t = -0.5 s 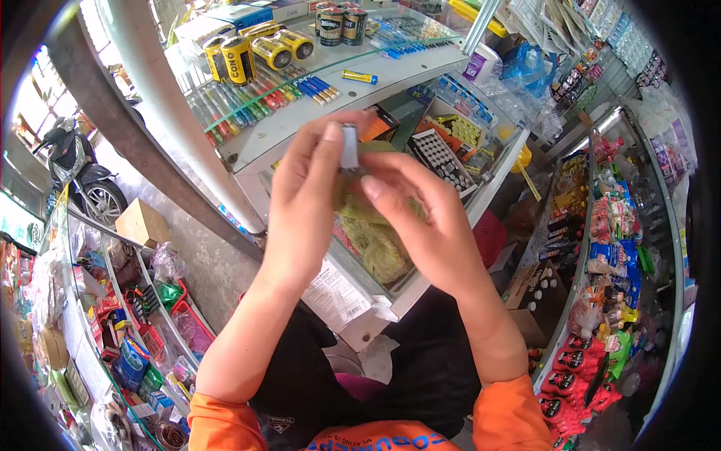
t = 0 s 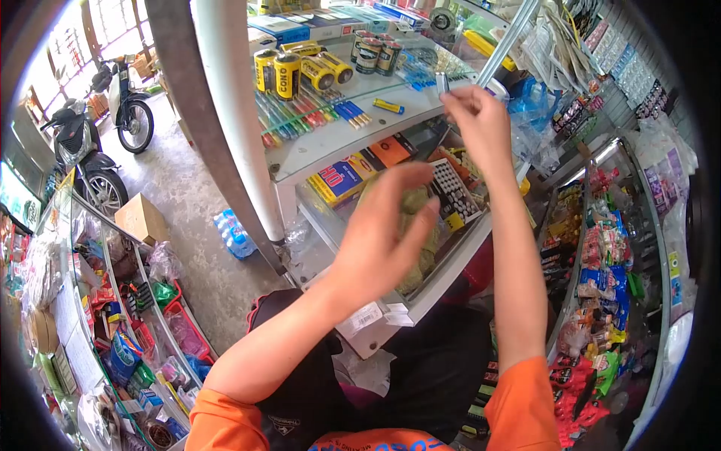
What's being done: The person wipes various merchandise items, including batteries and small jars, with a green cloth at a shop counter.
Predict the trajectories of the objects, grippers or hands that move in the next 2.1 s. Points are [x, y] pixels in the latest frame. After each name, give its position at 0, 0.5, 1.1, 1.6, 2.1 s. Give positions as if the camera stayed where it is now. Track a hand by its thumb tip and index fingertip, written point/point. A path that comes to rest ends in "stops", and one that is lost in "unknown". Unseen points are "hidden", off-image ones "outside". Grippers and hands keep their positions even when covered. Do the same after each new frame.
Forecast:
small silver rectangular battery: [443, 83] [430, 58] [412, 59] hidden hidden
left hand: [429, 201]/[422, 170] [445, 231]/[447, 209] [450, 234]/[452, 220] [445, 234]/[450, 221] [409, 201]/[408, 186]
right hand: [444, 99]/[449, 101] [431, 63]/[435, 62] [399, 63]/[394, 50] [367, 65]/[376, 57] [464, 193]/[483, 181]

